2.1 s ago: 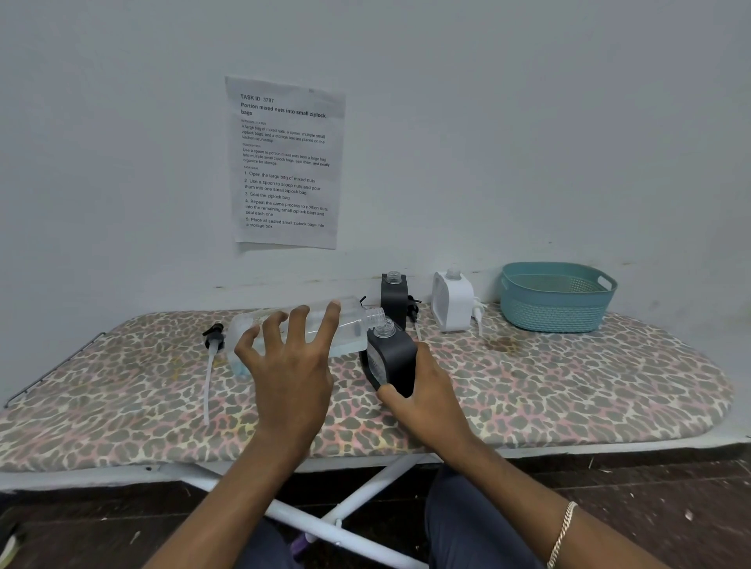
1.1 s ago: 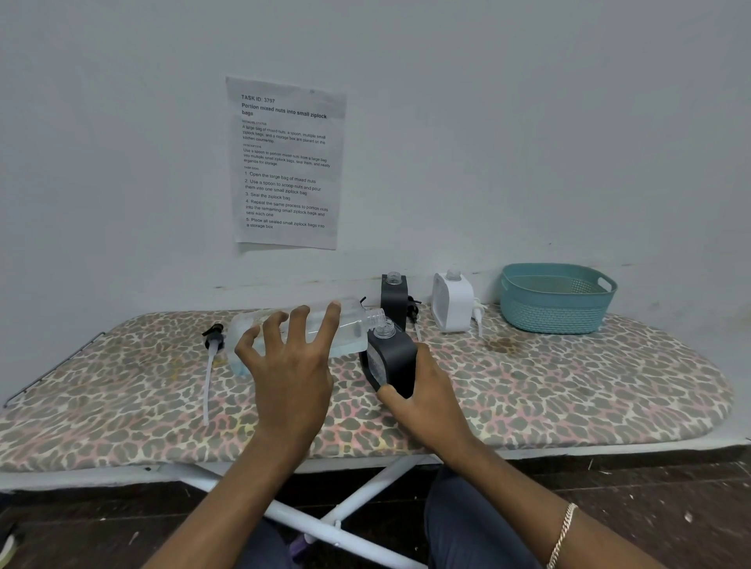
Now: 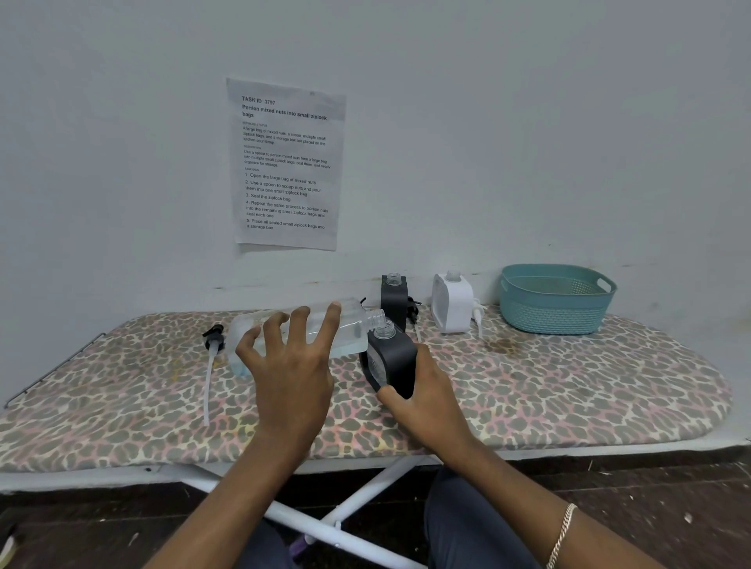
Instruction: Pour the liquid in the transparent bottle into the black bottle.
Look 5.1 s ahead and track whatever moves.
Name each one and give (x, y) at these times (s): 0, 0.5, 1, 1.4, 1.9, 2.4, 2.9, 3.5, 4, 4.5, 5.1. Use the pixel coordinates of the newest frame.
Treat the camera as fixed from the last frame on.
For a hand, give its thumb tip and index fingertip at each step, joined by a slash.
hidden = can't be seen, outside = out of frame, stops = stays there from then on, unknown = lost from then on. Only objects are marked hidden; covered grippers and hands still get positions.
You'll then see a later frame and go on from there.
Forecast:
transparent plastic bottle: (305, 333) (305, 332) (304, 333) (305, 333) (305, 333) (305, 334) (303, 339) (287, 325) (284, 330) (282, 339) (282, 339)
black dispenser bottle: (390, 359) (389, 359) (390, 360) (390, 359) (390, 360) (390, 360) (389, 359) (386, 359) (383, 358) (383, 358) (370, 363)
left hand: (300, 371)/(324, 310) (298, 373)/(323, 311) (299, 371)/(324, 311) (298, 372)/(323, 311) (300, 370)/(324, 311) (300, 371)/(324, 311) (307, 370)/(319, 309) (303, 340)/(271, 312) (303, 342)/(263, 319) (311, 340)/(243, 308) (391, 376)/(343, 340)
right hand: (381, 385)/(394, 354) (382, 386)/(394, 354) (381, 385)/(394, 355) (381, 385)/(395, 354) (382, 385)/(396, 354) (381, 385)/(394, 355) (383, 386)/(395, 357) (381, 385)/(392, 355) (368, 387)/(388, 352) (365, 389)/(389, 358) (393, 397)/(387, 364)

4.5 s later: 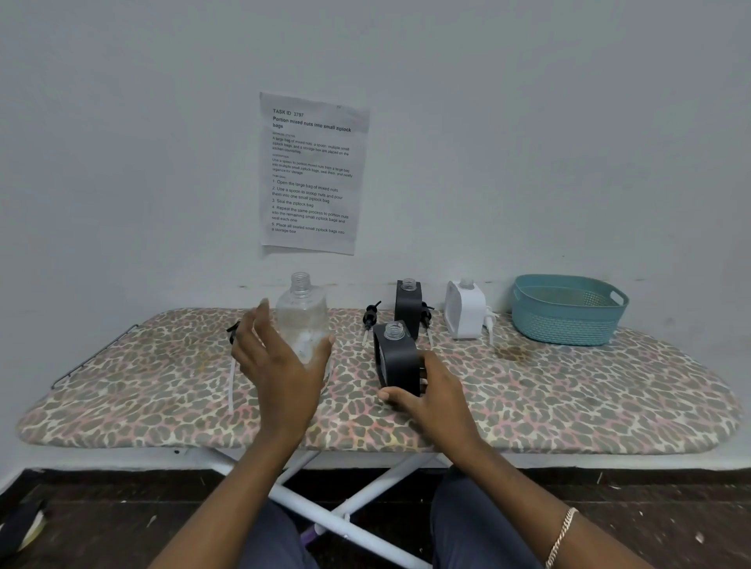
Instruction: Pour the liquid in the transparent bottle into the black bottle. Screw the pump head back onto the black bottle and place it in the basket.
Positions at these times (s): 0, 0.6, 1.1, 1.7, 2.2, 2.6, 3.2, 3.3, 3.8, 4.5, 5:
black dispenser bottle: (397, 359) (384, 364) (384, 360) (383, 361) (380, 359) (381, 360) (383, 365) stops
black pump head: (371, 316) (371, 316) (371, 316) (371, 316) (363, 307) (344, 256) (372, 259) (372, 264) (368, 291) (367, 309) (367, 308)
left hand: (330, 339)/(269, 307) (404, 376)/(360, 341) (393, 382)/(375, 354) (386, 383)/(372, 364) stops
right hand: (379, 387)/(402, 359) (405, 396)/(401, 365) (428, 341)/(422, 320) (353, 300)/(362, 291) (367, 317)/(368, 307) (348, 257)/(356, 252) (391, 263)/(397, 253) (391, 270)/(396, 260) (386, 312)/(386, 293) (391, 334)/(380, 320) (379, 334)/(375, 327)

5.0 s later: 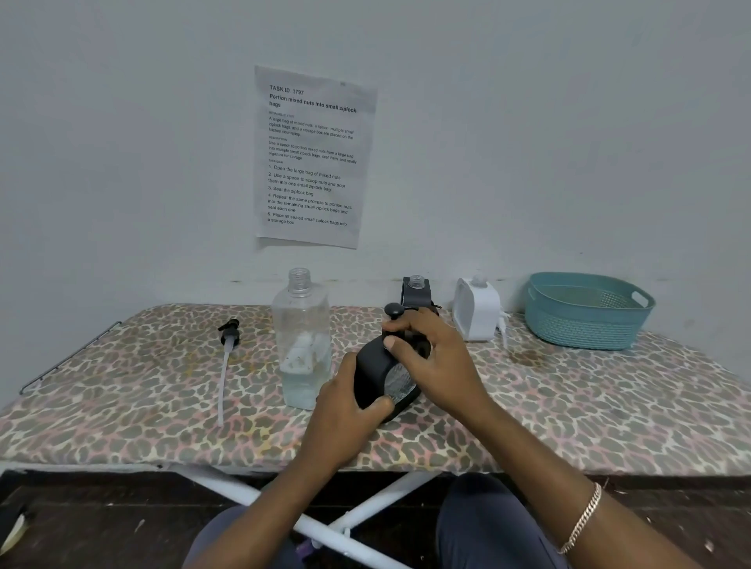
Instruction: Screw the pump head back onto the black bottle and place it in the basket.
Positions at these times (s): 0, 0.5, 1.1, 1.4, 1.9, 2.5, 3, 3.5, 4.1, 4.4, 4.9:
right hand: (388, 338)/(384, 331) (395, 340)/(396, 312) (395, 340)/(389, 320) (386, 342)/(386, 312) (390, 342)/(383, 317) (393, 335)/(382, 318) (383, 337)/(387, 316) (393, 342)/(384, 321) (385, 338)/(383, 325) (385, 339)/(386, 323) (380, 338)/(386, 330)

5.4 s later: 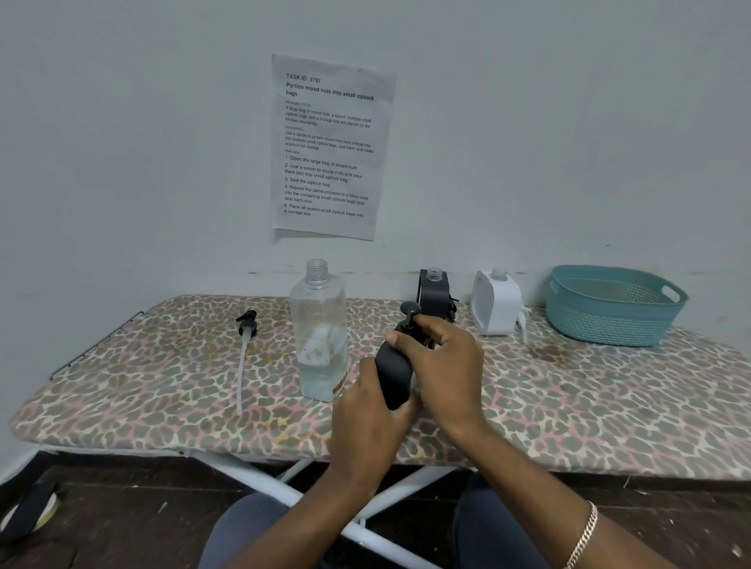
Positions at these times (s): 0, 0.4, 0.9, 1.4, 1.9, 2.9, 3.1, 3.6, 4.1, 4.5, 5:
black dispenser bottle: (399, 371) (396, 370) (415, 363) (455, 335) (580, 236) (645, 273) (641, 285) stops
black pump head: (410, 319) (405, 316) (419, 319) (457, 286) (590, 184) (653, 243) (649, 260) (646, 269) (650, 263) stops
left hand: (421, 385)/(386, 370) (422, 397)/(391, 364) (411, 407)/(412, 381) (461, 378)/(440, 330) (578, 270)/(560, 231) (635, 262)/(624, 262) (633, 280)/(622, 277) (633, 290)/(620, 282) (632, 260)/(602, 250) (575, 269)/(548, 252) (468, 305)/(440, 283)
right hand: (391, 331)/(398, 321) (391, 331)/(399, 313) (388, 364)/(411, 347) (440, 332)/(458, 329) (570, 225)/(593, 237) (634, 270)/(657, 279) (633, 285)/(651, 287) (631, 295)/(646, 284) (644, 272)/(686, 251) (596, 276)/(629, 258) (468, 297)/(497, 269)

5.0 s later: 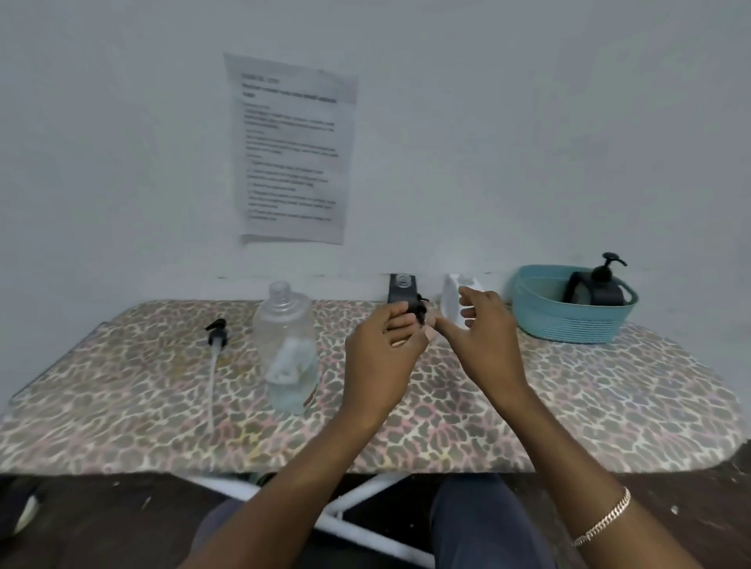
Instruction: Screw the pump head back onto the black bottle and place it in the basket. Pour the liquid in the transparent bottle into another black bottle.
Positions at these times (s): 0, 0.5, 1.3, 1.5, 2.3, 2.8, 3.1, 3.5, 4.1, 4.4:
transparent plastic bottle: (286, 348) (286, 348) (285, 336) (284, 336) (318, 348) (320, 355) (324, 356) (319, 357) stops
black dispenser bottle: (402, 293) (402, 293) (400, 301) (401, 301) (410, 369) (409, 377) (409, 378) stops
left hand: (430, 327)/(404, 302) (308, 348)/(296, 341) (305, 351)/(280, 335) (304, 351)/(278, 339) (324, 374)/(293, 332) (329, 387)/(313, 333) (330, 387)/(323, 326) (323, 388)/(327, 328) (316, 382)/(327, 325) (315, 379)/(329, 323)
right hand: (432, 313)/(461, 283) (375, 317)/(395, 296) (377, 303)/(422, 287) (381, 306)/(406, 298) (398, 381)/(416, 361) (398, 392)/(417, 371) (398, 391)/(417, 374) stops

